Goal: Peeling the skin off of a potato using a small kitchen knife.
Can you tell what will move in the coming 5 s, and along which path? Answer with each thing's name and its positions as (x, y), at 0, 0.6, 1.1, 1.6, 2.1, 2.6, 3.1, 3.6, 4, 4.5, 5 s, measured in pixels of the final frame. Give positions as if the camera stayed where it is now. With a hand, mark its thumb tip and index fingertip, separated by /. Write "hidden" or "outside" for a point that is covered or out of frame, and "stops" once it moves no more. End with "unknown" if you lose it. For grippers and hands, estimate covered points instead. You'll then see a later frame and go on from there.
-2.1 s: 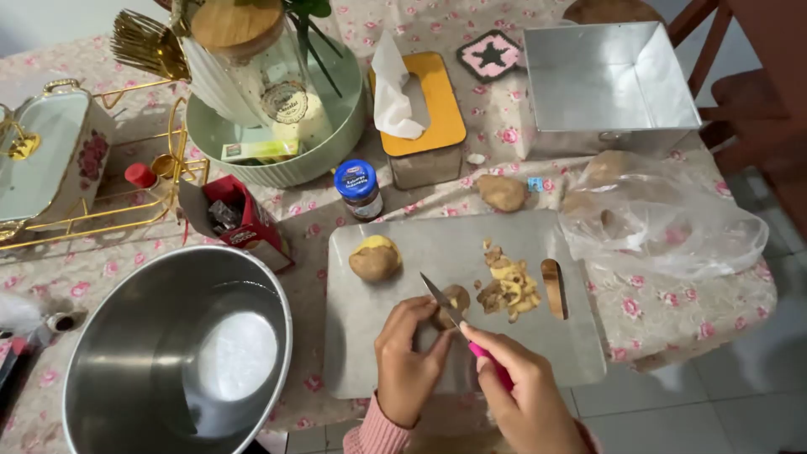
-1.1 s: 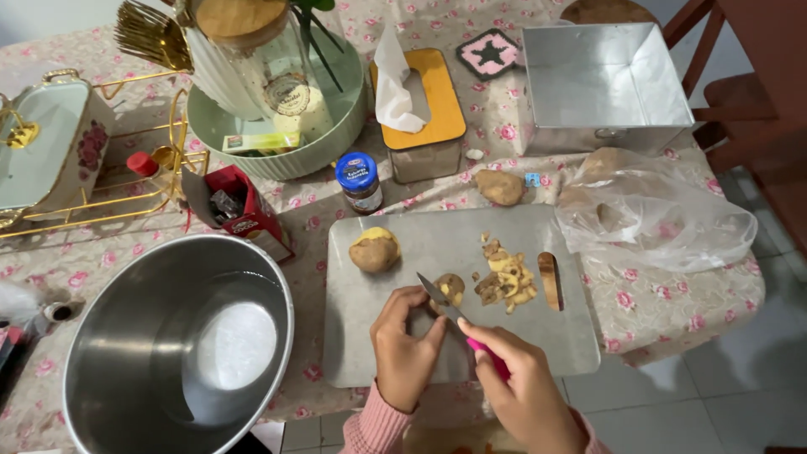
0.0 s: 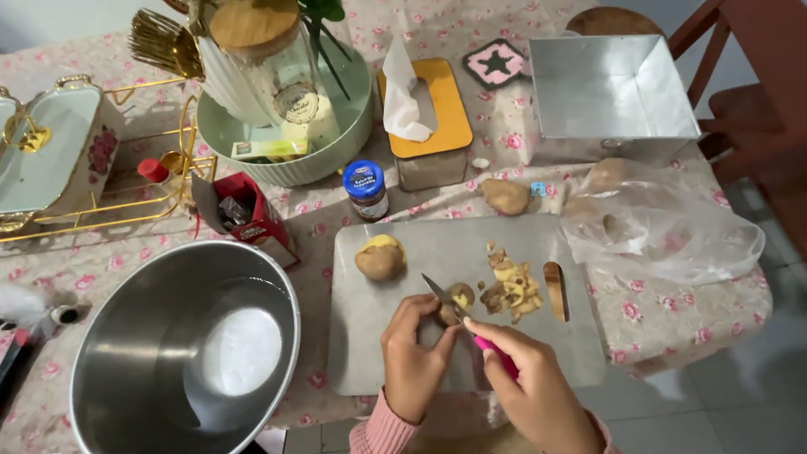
small kitchen knife with pink handle: (465, 322) (476, 315) (475, 319) (477, 309) (471, 320) (487, 313) (475, 327) (480, 315) (481, 313) (488, 320) (486, 318)
left hand: (456, 327)/(435, 304) (456, 329)/(439, 306) (456, 329)/(443, 310) (455, 327)/(432, 305) (456, 327)/(436, 304) (462, 326)/(439, 302) (456, 324)/(439, 302) (462, 325)/(441, 302) (453, 322)/(435, 294) (449, 322)/(434, 291) (458, 318)/(445, 289)
right hand: (488, 355)/(472, 321) (494, 346)/(481, 314) (494, 352)/(478, 320) (492, 340)/(479, 309) (493, 353)/(477, 320) (502, 342)/(490, 309) (498, 363)/(480, 329) (498, 344)/(485, 309) (501, 343)/(485, 311) (509, 352)/(493, 318) (502, 348)/(490, 315)

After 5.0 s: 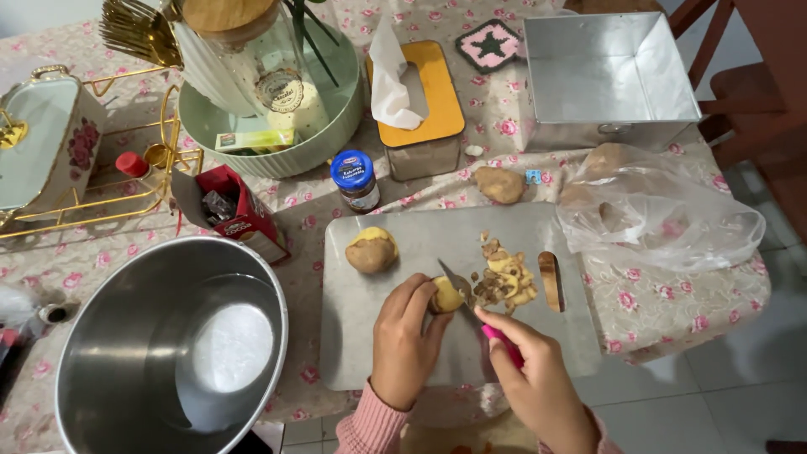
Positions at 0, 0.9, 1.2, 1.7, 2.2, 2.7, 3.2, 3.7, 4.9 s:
small kitchen knife with pink handle: (477, 313) (498, 309) (505, 307) (484, 323) stops
right hand: (493, 343)/(481, 310) (514, 339)/(501, 276) (519, 332)/(527, 274) (499, 347)/(489, 319) (500, 350)/(491, 318) (495, 355)/(486, 325) (495, 346)/(485, 325) stops

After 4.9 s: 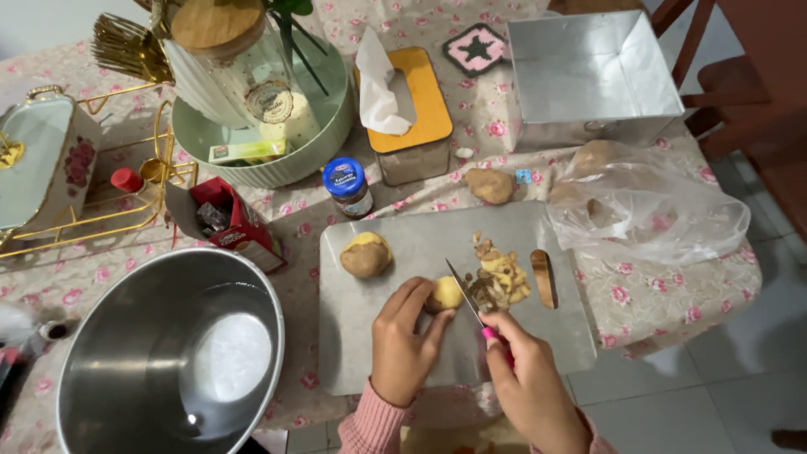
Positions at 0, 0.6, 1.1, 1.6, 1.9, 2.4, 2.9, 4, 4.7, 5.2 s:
small kitchen knife with pink handle: (482, 323) (482, 321) (483, 323) (456, 335) (454, 331) (449, 330) (450, 312) (464, 309) (474, 305) (474, 303)
right hand: (491, 342)/(482, 319) (491, 336)/(478, 320) (490, 343)/(482, 323) (467, 355)/(459, 328) (465, 351)/(458, 322) (458, 356)/(455, 321) (456, 342)/(453, 307) (470, 326)/(465, 303) (487, 320)/(469, 308) (485, 316)/(470, 306)

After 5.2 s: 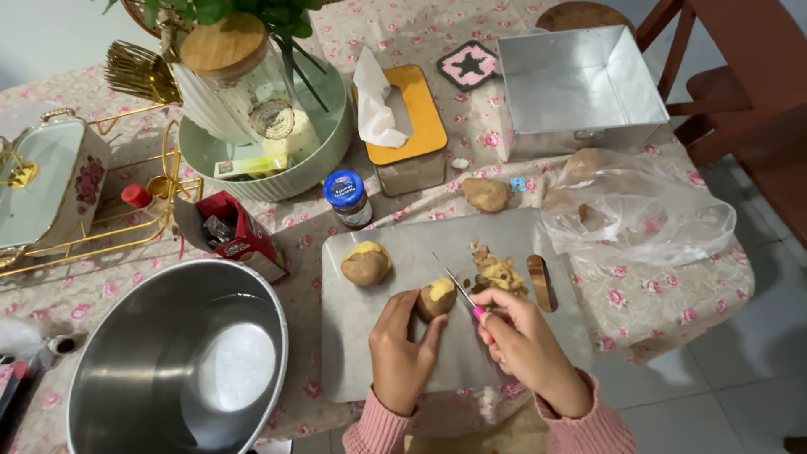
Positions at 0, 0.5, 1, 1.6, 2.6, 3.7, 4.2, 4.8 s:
small kitchen knife with pink handle: (473, 305) (468, 302) (472, 301) (490, 301) (460, 333) (448, 332) (444, 335) (436, 330)
right hand: (484, 317)/(468, 308) (479, 313)/(464, 305) (479, 319)/(467, 306) (504, 336)/(481, 281) (473, 356)/(457, 321) (461, 361)/(449, 328) (456, 365)/(444, 334) (446, 361)/(434, 326)

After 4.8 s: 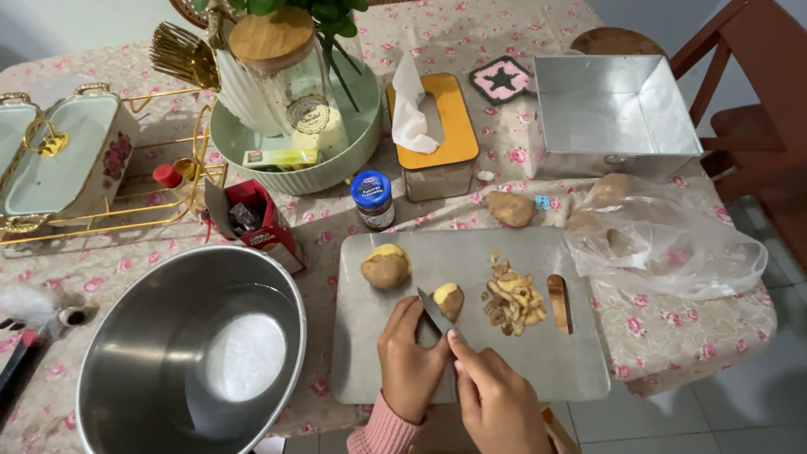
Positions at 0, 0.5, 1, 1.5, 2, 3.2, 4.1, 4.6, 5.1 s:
small kitchen knife with pink handle: (454, 338) (452, 331) (461, 332) (464, 329) (466, 323) (477, 319) (474, 312) (476, 313) (478, 318)
right hand: (461, 370)/(453, 333) (461, 357)/(452, 325) (472, 359)/(463, 327) (472, 358)/(465, 326) (473, 348)/(467, 320) (483, 335)/(479, 314) (480, 324)/(471, 305) (481, 325)/(472, 308) (485, 330)/(472, 312)

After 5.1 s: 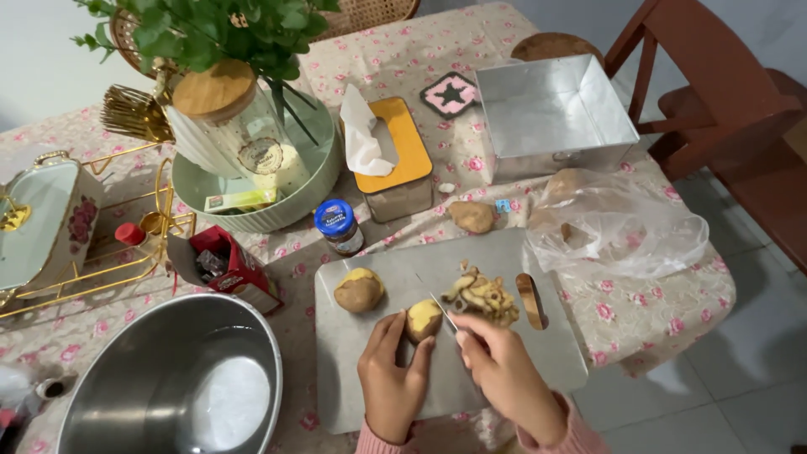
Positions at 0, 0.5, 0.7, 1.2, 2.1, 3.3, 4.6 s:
small kitchen knife with pink handle: (453, 325) (479, 334) (482, 343) (480, 339) (464, 336) (467, 328) (467, 342)
left hand: (428, 340)/(404, 311) (425, 330)/(406, 299) (429, 328)/(414, 302) (433, 329)/(417, 303) (450, 339)/(427, 310) (447, 340)/(427, 312) (429, 326)/(419, 294)
right hand: (460, 337)/(447, 321) (488, 354)/(475, 325) (490, 354)/(485, 313) (486, 355)/(490, 346) (471, 358)/(469, 340) (471, 342)/(471, 339) (474, 365)/(471, 343)

